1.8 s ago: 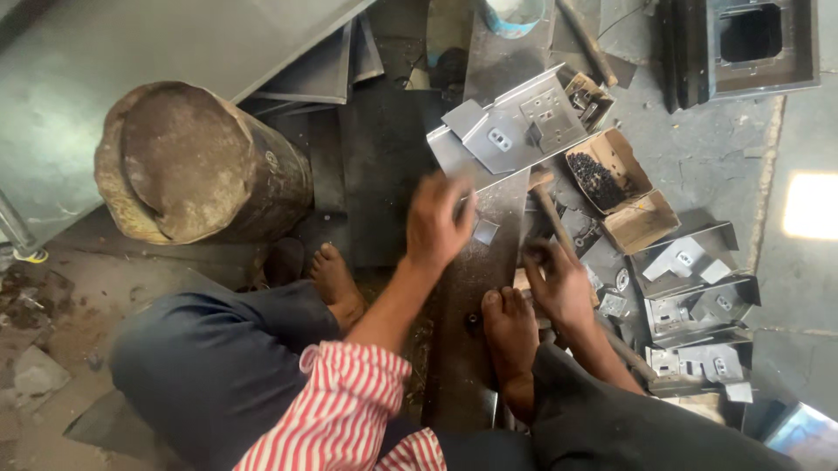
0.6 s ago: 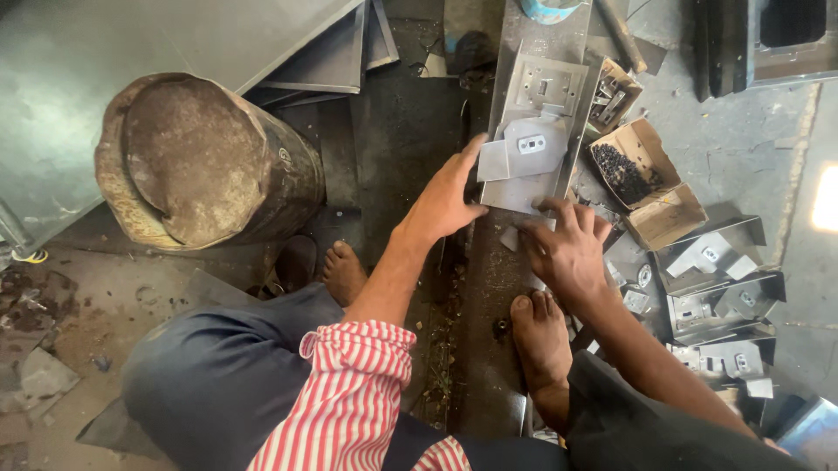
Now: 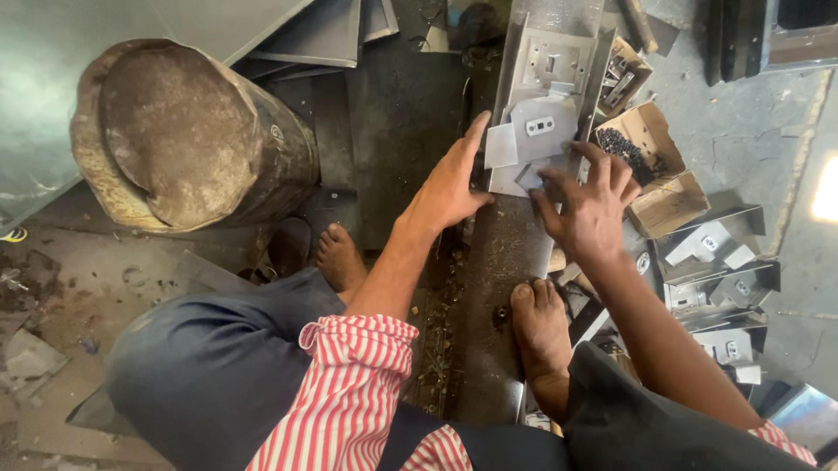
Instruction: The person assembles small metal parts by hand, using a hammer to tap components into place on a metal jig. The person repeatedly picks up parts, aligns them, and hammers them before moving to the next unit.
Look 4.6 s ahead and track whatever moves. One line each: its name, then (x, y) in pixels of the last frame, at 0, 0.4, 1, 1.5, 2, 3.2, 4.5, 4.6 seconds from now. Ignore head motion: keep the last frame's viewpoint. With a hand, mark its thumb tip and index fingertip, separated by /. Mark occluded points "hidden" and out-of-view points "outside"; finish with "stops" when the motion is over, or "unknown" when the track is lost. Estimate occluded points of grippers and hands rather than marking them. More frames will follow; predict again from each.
bent sheet-metal lock housing: (545, 111) (543, 111) (546, 92) (544, 86) (539, 97) (559, 94) (558, 101) (560, 92)
flat metal latch plate with tab: (533, 131) (532, 129) (534, 112) (531, 108) (529, 108) (549, 94) (551, 109) (546, 112)
small square metal bracket: (530, 178) (528, 175) (531, 161) (531, 155) (530, 156) (557, 144) (555, 155) (556, 153)
left hand: (492, 202)/(482, 115) (495, 196)/(490, 118) (502, 173)/(489, 102) (511, 169)/(486, 103) (521, 160)/(487, 103) (539, 147)/(506, 78) (536, 166)/(508, 104) (537, 165)/(507, 106)
right hand: (534, 199)/(542, 181) (529, 196)/(537, 174) (528, 178)/(539, 156) (529, 177)/(538, 154) (536, 190)/(542, 169) (554, 180)/(559, 168) (592, 213)/(587, 218) (569, 268)/(576, 272)

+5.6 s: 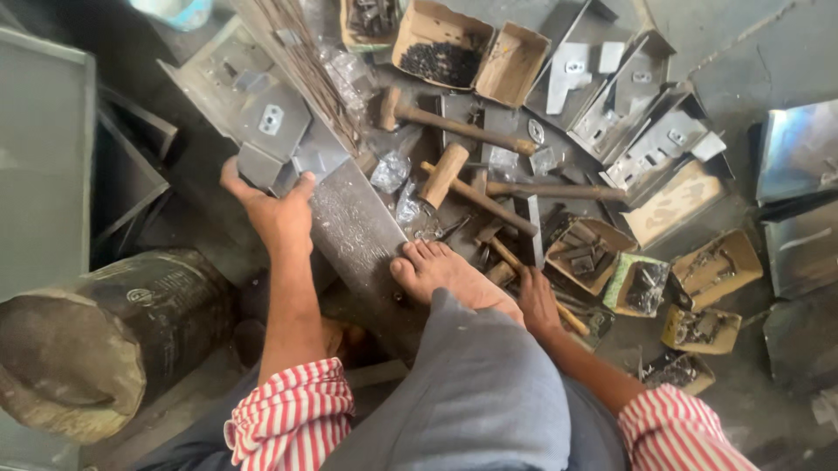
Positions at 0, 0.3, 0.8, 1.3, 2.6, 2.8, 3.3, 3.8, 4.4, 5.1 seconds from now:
bent sheet-metal lock housing: (255, 105) (253, 118) (247, 135) (247, 132) (260, 136) (260, 136) (262, 137) (264, 139) (262, 133) (252, 130)
flat metal latch plate with tab: (270, 128) (269, 139) (255, 148) (248, 140) (254, 139) (254, 139) (254, 137) (258, 140) (256, 132) (242, 128)
small square metal bracket: (306, 160) (302, 167) (295, 178) (289, 169) (294, 170) (278, 180) (277, 179) (299, 170) (299, 167) (284, 160)
small hammer with light wooden handle: (530, 277) (495, 281) (396, 199) (380, 197) (386, 255) (364, 253) (364, 253) (392, 154) (355, 197) (349, 167)
left hand: (309, 182)/(240, 162) (304, 185)/(233, 170) (296, 189)/(220, 174) (293, 183)/(214, 170) (296, 182)/(219, 168) (296, 183)/(218, 170) (294, 182)/(217, 169) (297, 181)/(221, 167) (298, 181)/(223, 168) (284, 175)/(210, 165)
right hand: (512, 294)/(520, 272) (413, 270)/(420, 255) (430, 236)/(444, 230) (416, 233)/(406, 224) (360, 278)/(343, 270) (301, 185)/(290, 175) (299, 181)/(289, 169) (429, 193)/(424, 183) (392, 217)/(370, 204) (381, 203)/(380, 191)

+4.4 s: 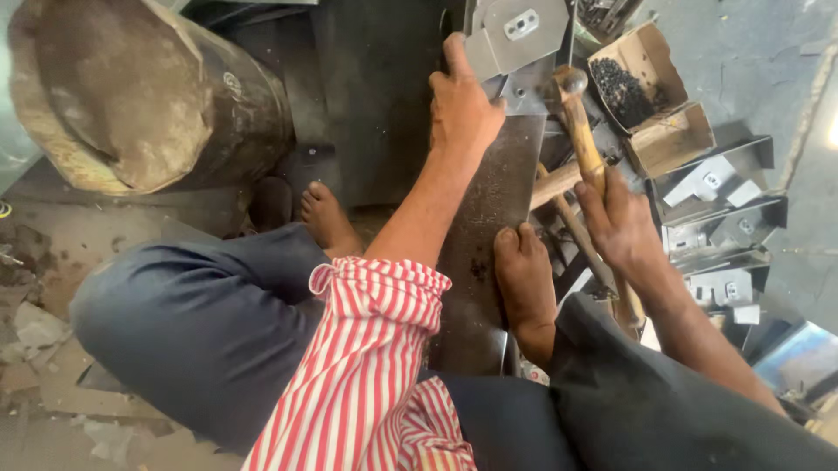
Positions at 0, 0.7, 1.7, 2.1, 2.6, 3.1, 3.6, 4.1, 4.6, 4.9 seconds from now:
bent sheet-metal lock housing: (521, 37) (515, 27) (509, 33) (504, 25) (515, 43) (508, 41) (498, 40) (502, 42) (511, 51) (503, 45)
flat metal latch plate with tab: (516, 31) (510, 17) (505, 22) (504, 22) (502, 43) (499, 42) (490, 47) (497, 49) (502, 48) (495, 45)
small square metal bracket: (520, 93) (514, 76) (500, 67) (491, 67) (506, 97) (506, 97) (495, 103) stops
small hammer with light wooden handle: (591, 164) (586, 131) (526, 220) (526, 220) (526, 220) (526, 220) (526, 220) (526, 220) (528, 225) (598, 178)
left hand: (502, 104)/(458, 40) (496, 90)/(449, 27) (470, 14)/(470, 13) (473, 26)/(470, 19) (460, 61)/(460, 49) (467, 70)/(460, 38) (487, 120)/(436, 50) (492, 118)/(444, 51) (494, 120)/(448, 51) (490, 114)/(441, 50)
right hand: (592, 203)/(587, 178) (581, 182)/(584, 171) (492, 110)/(499, 86) (476, 95)/(484, 82) (542, 168)/(544, 151) (547, 149)/(536, 143) (509, 118)/(514, 97) (533, 125)/(529, 116) (525, 234)/(536, 213) (608, 232)/(605, 233)

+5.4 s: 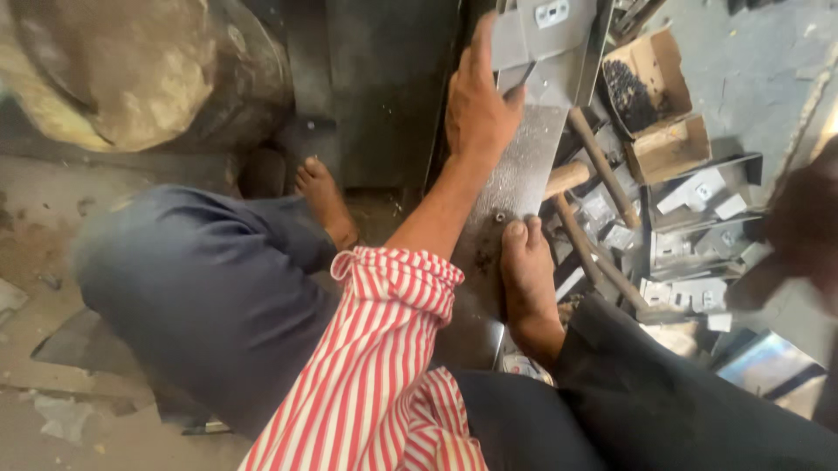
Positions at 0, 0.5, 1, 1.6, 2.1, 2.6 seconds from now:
bent sheet-metal lock housing: (553, 37) (554, 34) (547, 43) (560, 36) (599, 19) (564, 41)
flat metal latch plate with tab: (543, 24) (546, 19) (536, 27) (554, 22) outside (548, 21)
small square metal bracket: (541, 80) (544, 76) (538, 79) (551, 73) (591, 39) (562, 55)
small hammer with light wooden handle: (779, 262) (787, 245) (578, 208) (574, 188) stops
left hand: (523, 93)/(488, 13) (520, 87)/(484, 6) (521, 88)/(485, 11) (515, 96)/(499, 5) (546, 53)/outside (519, 77)/outside
right hand: (613, 213)/(623, 215) (523, 215)/(524, 207) (589, 235)/(605, 225) (499, 248)/(496, 233) (563, 99)/(571, 93) (583, 92)/(585, 91)

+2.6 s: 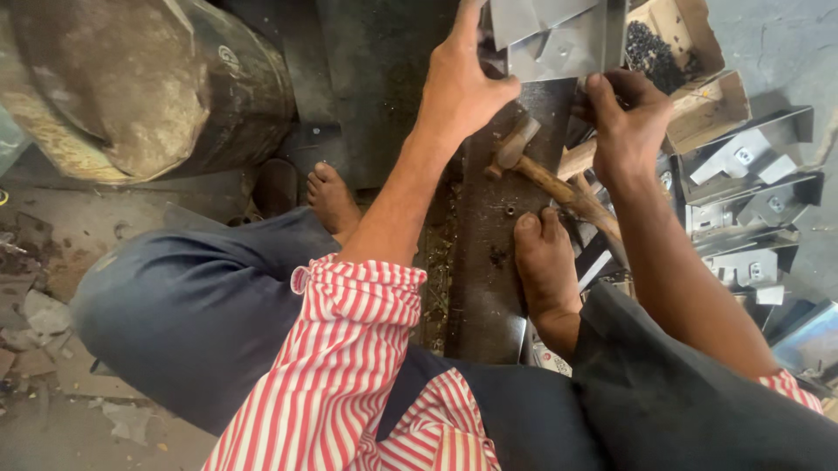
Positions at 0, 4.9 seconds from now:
bent sheet-metal lock housing: (560, 31) (567, 10)
flat metal latch plate with tab: (540, 13) outside
left hand: (514, 75)/outside outside
right hand: (587, 84)/(590, 81) (555, 82)/(564, 67)

